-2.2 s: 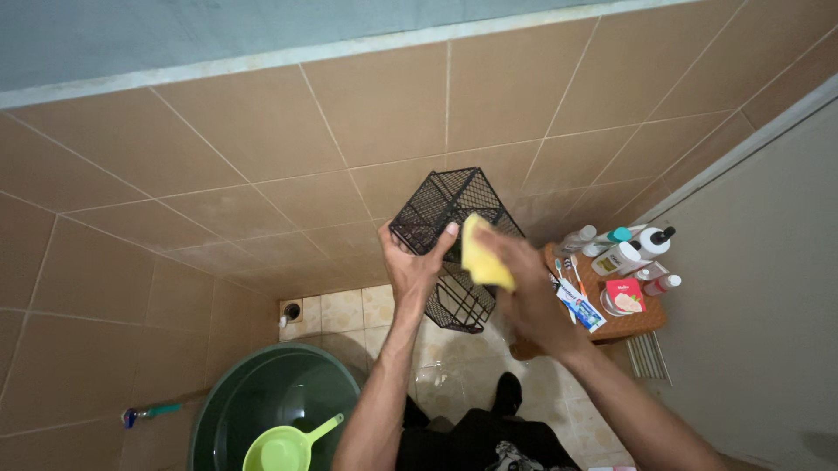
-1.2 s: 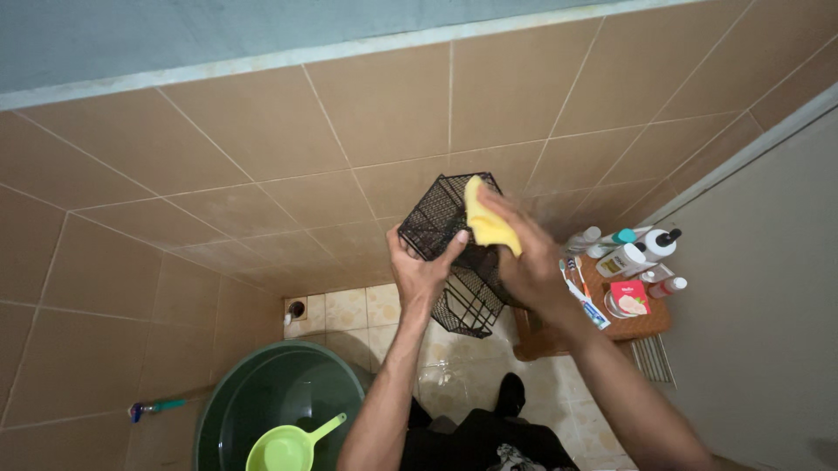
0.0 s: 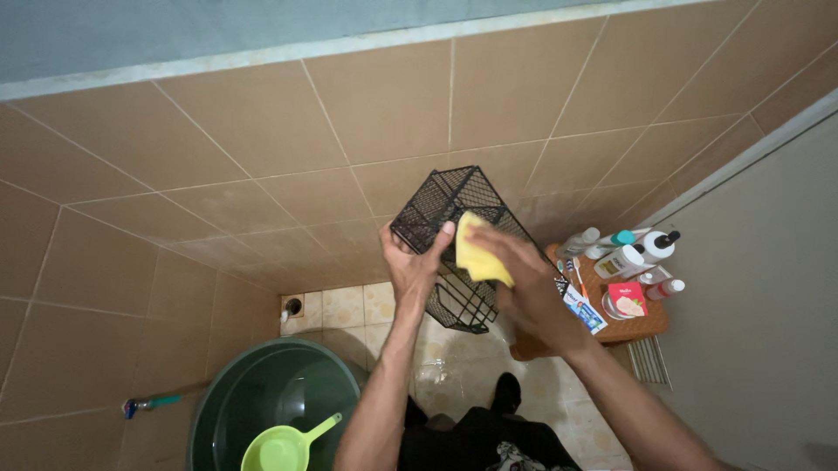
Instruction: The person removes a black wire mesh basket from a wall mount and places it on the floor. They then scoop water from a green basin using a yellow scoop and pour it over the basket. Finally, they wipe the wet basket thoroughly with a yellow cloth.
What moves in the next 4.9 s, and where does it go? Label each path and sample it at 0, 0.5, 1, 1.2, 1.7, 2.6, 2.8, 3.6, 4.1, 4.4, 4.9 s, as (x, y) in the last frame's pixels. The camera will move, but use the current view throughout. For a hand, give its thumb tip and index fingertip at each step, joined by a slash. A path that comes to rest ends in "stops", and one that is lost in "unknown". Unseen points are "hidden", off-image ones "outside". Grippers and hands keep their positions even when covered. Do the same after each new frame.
black wire mesh basket: (466, 243) (477, 228) (481, 222) (481, 221) (469, 221) (456, 265) (454, 265) (449, 267) (451, 271) (455, 267) (455, 262)
yellow cloth: (481, 253) (509, 226) (525, 212) (509, 256) (478, 252) (491, 208) (482, 200) (480, 245) (478, 240) (483, 207) (495, 203)
left hand: (448, 227)/(409, 213) (464, 216)/(421, 200) (467, 210)/(422, 196) (462, 208)/(414, 195) (445, 208)/(401, 189) (415, 209)/(403, 199) (419, 208)/(407, 190) (414, 208)/(405, 194) (425, 213)/(416, 195) (424, 204)/(417, 188) (423, 206)/(408, 185)
right hand: (506, 279)/(473, 240) (516, 251)/(502, 213) (549, 246)/(523, 200) (540, 278)/(503, 246) (508, 287)/(474, 244) (520, 232)/(473, 223) (503, 225)/(463, 212) (506, 252)/(458, 247) (506, 266)/(458, 263) (507, 247)/(454, 229) (517, 234)/(472, 213)

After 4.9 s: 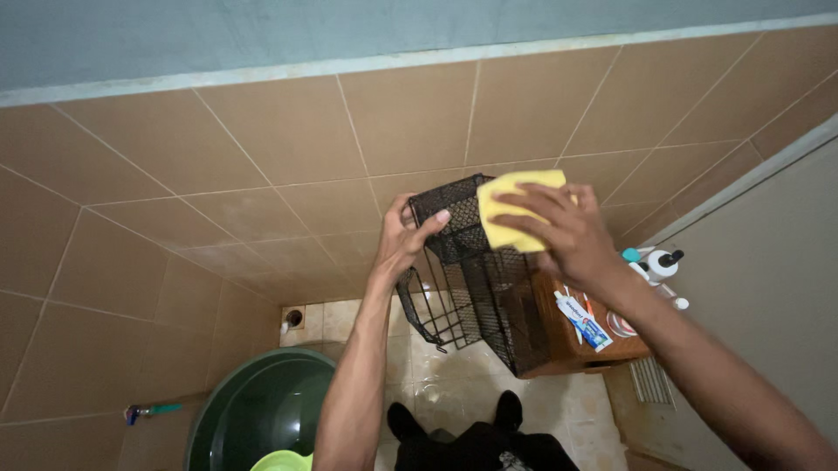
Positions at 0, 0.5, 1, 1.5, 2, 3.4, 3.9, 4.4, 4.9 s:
black wire mesh basket: (474, 271) (474, 245) (478, 237) (478, 237) (476, 239) (470, 244) (468, 245) (465, 242) (465, 238)
yellow cloth: (519, 209) (505, 218) (509, 221) (513, 219) (515, 215) (495, 255) (480, 272) (474, 264) (485, 245)
left hand: (445, 214)/(427, 195) (453, 215)/(419, 197) (468, 218)/(420, 207) (466, 217)/(422, 207) (463, 220)/(418, 208) (443, 220)/(409, 211) (442, 221)/(409, 211) stops
right hand: (539, 240)/(498, 218) (536, 248)/(497, 209) (528, 248)/(509, 201) (537, 252)/(512, 203) (541, 246)/(513, 198) (523, 263)/(489, 245) (506, 294)/(472, 273) (497, 291)/(464, 260) (491, 265)/(477, 231)

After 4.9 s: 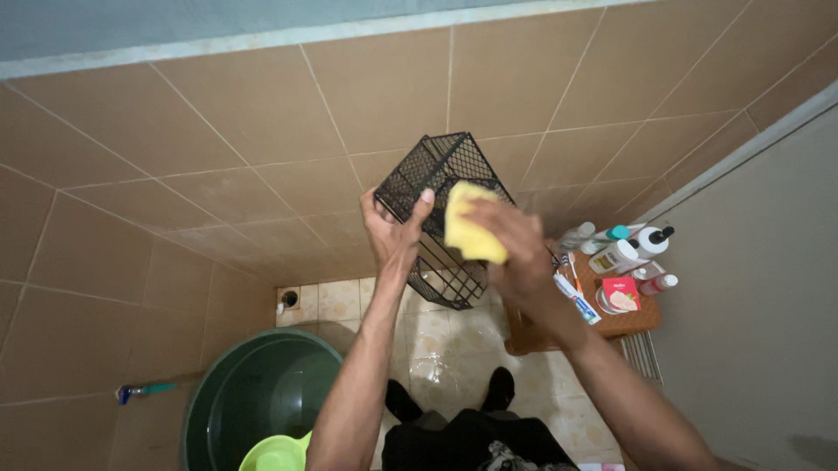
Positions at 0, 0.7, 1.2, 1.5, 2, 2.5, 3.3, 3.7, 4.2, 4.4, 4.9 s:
yellow cloth: (473, 222) (462, 250) (475, 217) (497, 210) (469, 240) (457, 249) (495, 186) (460, 247) (463, 239) (525, 189) (504, 192)
left hand: (427, 196)/(389, 184) (428, 200)/(388, 187) (428, 201)/(391, 188) (429, 201)/(387, 188) (425, 199)/(386, 187) (423, 197)/(386, 189) (421, 201)/(381, 187) (421, 201)/(383, 189) (415, 210)/(380, 197) (395, 211)/(366, 199) (391, 209)/(363, 198)
right hand: (480, 243)/(464, 209) (490, 277)/(451, 247) (485, 242)/(462, 209) (514, 224)/(491, 187) (491, 256)/(463, 229) (482, 279)/(449, 245) (524, 221)/(489, 179) (478, 262)/(453, 238) (490, 261)/(454, 244) (544, 221)/(527, 176) (483, 234)/(499, 174)

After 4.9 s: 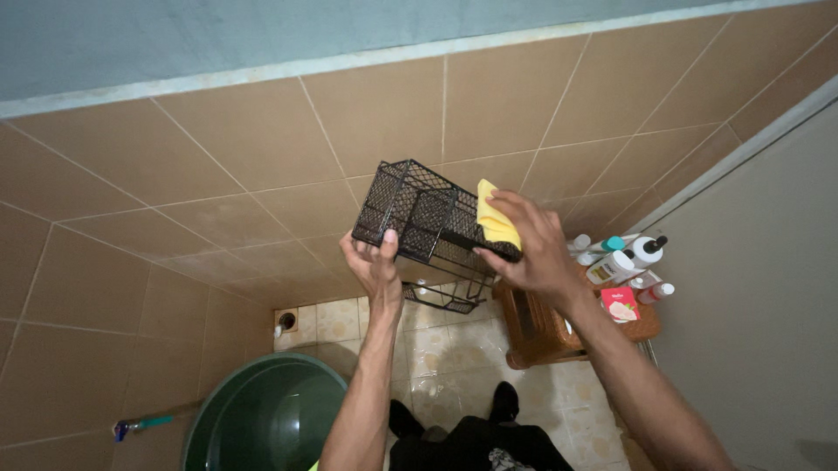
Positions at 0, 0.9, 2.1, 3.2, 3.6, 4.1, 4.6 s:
black wire mesh basket: (436, 232) (475, 230) (465, 213) (470, 215) stops
yellow cloth: (496, 216) (504, 216) (481, 248) (476, 260) (482, 244) (511, 225) (518, 226)
left hand: (388, 234)/(363, 224) (416, 233)/(389, 206) (406, 241)/(377, 217) (411, 249)/(380, 219) (411, 247)/(382, 220) (406, 249)/(379, 221) (404, 253)/(378, 225)
right hand: (479, 257)/(491, 199) (501, 258)/(488, 209) (503, 266)/(478, 229) (486, 277)/(471, 246) (494, 270)/(474, 231) (520, 265)/(501, 215) (535, 267)/(516, 217)

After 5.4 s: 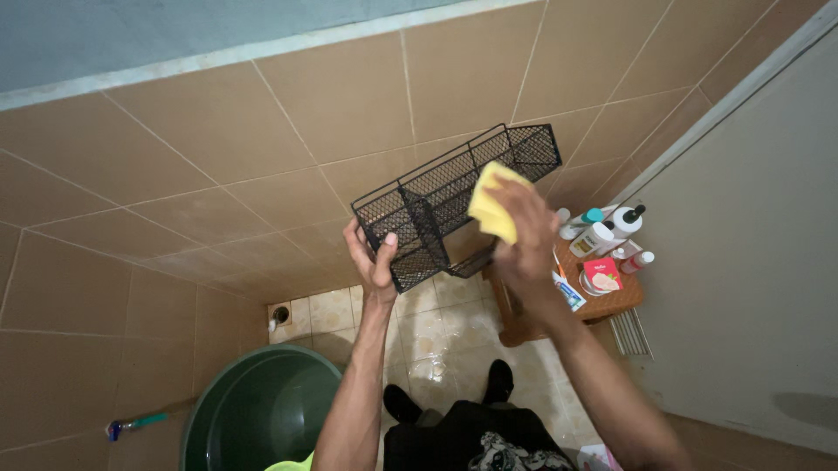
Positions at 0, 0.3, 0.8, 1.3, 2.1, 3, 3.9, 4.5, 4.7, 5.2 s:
black wire mesh basket: (454, 200) (444, 202) (444, 202) (449, 201) (450, 203) (451, 202) (439, 203) (431, 202) stops
yellow cloth: (498, 201) (467, 232) (449, 243) (487, 207) (460, 242) (546, 175) (505, 179) (509, 165) (471, 195) (504, 165)
left hand: (390, 237)/(361, 211) (383, 237)/(354, 213) (384, 238)/(354, 212) (387, 238)/(358, 211) (386, 241)/(357, 212) (381, 244)/(360, 215) (380, 252)/(344, 222) stops
right hand: (504, 225)/(488, 188) (485, 260)/(463, 219) (465, 272)/(437, 239) (501, 226)/(483, 191) (487, 271)/(455, 234) (555, 210)/(546, 154) (513, 210)/(500, 165) (520, 205)/(506, 156) (483, 218)/(469, 178) (517, 204)/(505, 147)

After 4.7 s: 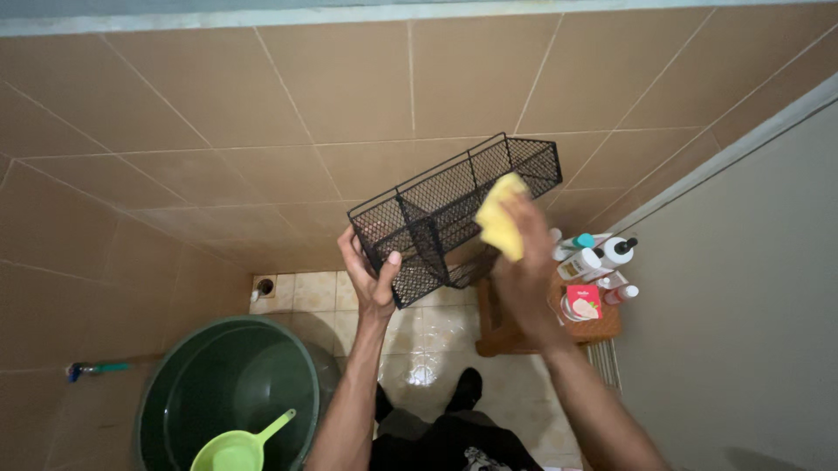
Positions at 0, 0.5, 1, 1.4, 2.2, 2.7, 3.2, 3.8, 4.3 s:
black wire mesh basket: (453, 215) (456, 218) (459, 218) (460, 220) (464, 211) (467, 215) (463, 218) (468, 218) (472, 222)
yellow cloth: (501, 216) (542, 193) (482, 240) (514, 216) (475, 243) (550, 207) (557, 208) (556, 215) (522, 232)
left hand: (394, 254)/(360, 221) (397, 255)/(362, 217) (397, 254)/(364, 217) (403, 254)/(366, 217) (403, 249)/(370, 213) (403, 252)/(370, 211) (409, 257)/(369, 212) (425, 262)/(373, 208) (435, 266)/(381, 212)
right hand: (509, 241)/(504, 199) (547, 234)/(548, 175) (492, 265)/(488, 228) (522, 248)/(522, 202) (485, 268)/(477, 234) (550, 245)/(550, 196) (559, 239)/(561, 197) (555, 235)/(561, 200) (524, 254)/(520, 226)

